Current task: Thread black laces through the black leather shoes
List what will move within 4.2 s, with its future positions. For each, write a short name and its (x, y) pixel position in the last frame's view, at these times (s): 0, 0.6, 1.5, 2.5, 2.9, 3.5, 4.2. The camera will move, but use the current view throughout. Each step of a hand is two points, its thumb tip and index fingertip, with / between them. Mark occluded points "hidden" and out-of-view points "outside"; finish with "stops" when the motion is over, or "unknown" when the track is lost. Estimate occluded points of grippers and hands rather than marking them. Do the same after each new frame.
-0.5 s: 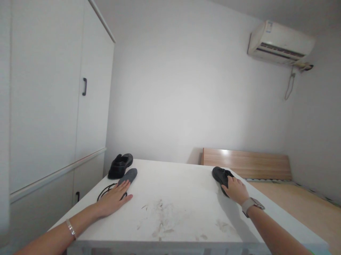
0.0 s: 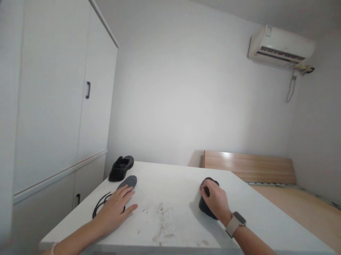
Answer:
black leather shoe: (209, 198) (165, 207) stops
black shoelace: hidden hidden (175, 183) (168, 184) (170, 186) (167, 185) (171, 193)
left hand: (137, 205)/(137, 194) (160, 194)/(169, 187) (169, 186)/(166, 190) (166, 178)/(163, 179) (166, 172)/(163, 179) (166, 179)/(162, 181) (161, 170)/(159, 174)
right hand: (205, 187)/(204, 191) (164, 200)/(161, 202) (181, 178)/(180, 184) (170, 174)/(172, 177) (175, 172)/(176, 177) (169, 178)/(171, 180) (177, 173)/(180, 176)

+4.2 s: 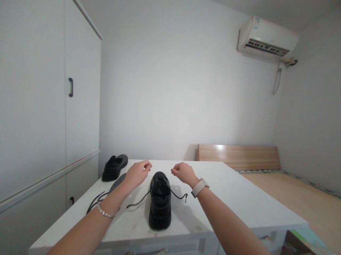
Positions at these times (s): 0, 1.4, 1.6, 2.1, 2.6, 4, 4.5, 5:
black shoelace: (165, 188) (163, 176) (160, 181) (160, 179) (164, 155) (125, 164) (133, 162) (117, 189)
left hand: (154, 166)/(151, 171) (159, 157)/(158, 165) (157, 159)/(154, 167) (160, 175)/(158, 177) (146, 165)/(144, 160) (118, 131)/(119, 136) (125, 183)/(130, 174) (120, 178)/(120, 175)
right hand: (170, 168)/(173, 171) (170, 171)/(174, 173) (163, 176)/(164, 176) (162, 173)/(164, 173) (181, 153)/(183, 155) (129, 166)/(131, 169) (136, 147)/(138, 146) (121, 165)/(122, 163)

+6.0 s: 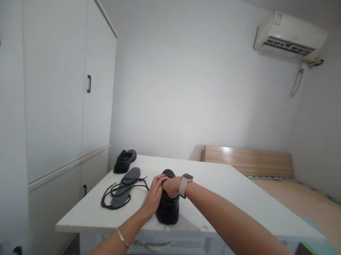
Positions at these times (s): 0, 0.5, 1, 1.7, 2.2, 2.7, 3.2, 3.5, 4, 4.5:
black leather shoe: (168, 198) (168, 199) (169, 200) (167, 202) (169, 192) (170, 184) (149, 158) (144, 162) (147, 162) (144, 164)
gray insole: hidden hidden (172, 177) (145, 151) (131, 187) stops
right hand: (157, 195)/(156, 189) (164, 189)/(166, 184) (167, 154)/(167, 154) (140, 154)/(134, 150) unknown

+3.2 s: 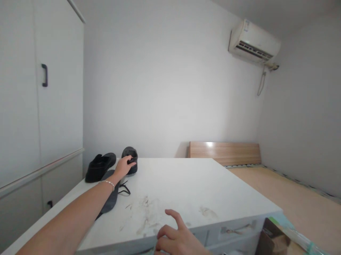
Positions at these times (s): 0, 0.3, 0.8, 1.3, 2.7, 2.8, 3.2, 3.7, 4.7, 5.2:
black leather shoe: (130, 160) (125, 165) (128, 165) (125, 167) stops
left hand: (136, 161)/(135, 159) (130, 164)/(128, 162) (133, 168)/(132, 161) (87, 176)/(80, 179) (90, 187)/(85, 185) stops
right hand: (150, 254)/outside outside (194, 207)/(192, 211) (194, 197)/(195, 189) (197, 196)/(197, 198) stops

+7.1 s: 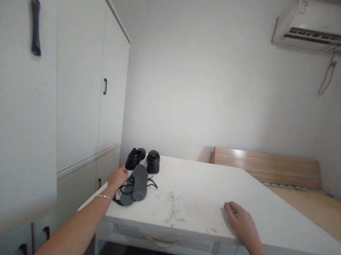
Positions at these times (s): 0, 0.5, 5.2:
black leather shoe: (153, 161) (153, 161) (185, 187)
gray insole: (140, 183) (140, 183) (205, 220)
left hand: (128, 173)/(125, 171) (128, 173)/(125, 171) (178, 181)/(181, 172)
right hand: (225, 204)/(224, 209) (225, 205)/(224, 209) (210, 186)/(207, 192)

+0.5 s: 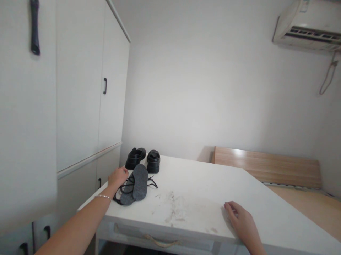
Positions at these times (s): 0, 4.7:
black leather shoe: (153, 161) (186, 187)
gray insole: (140, 182) (205, 220)
left hand: (129, 172)/(125, 170) (179, 181)/(181, 172)
right hand: (226, 204)/(225, 209) (211, 185)/(208, 191)

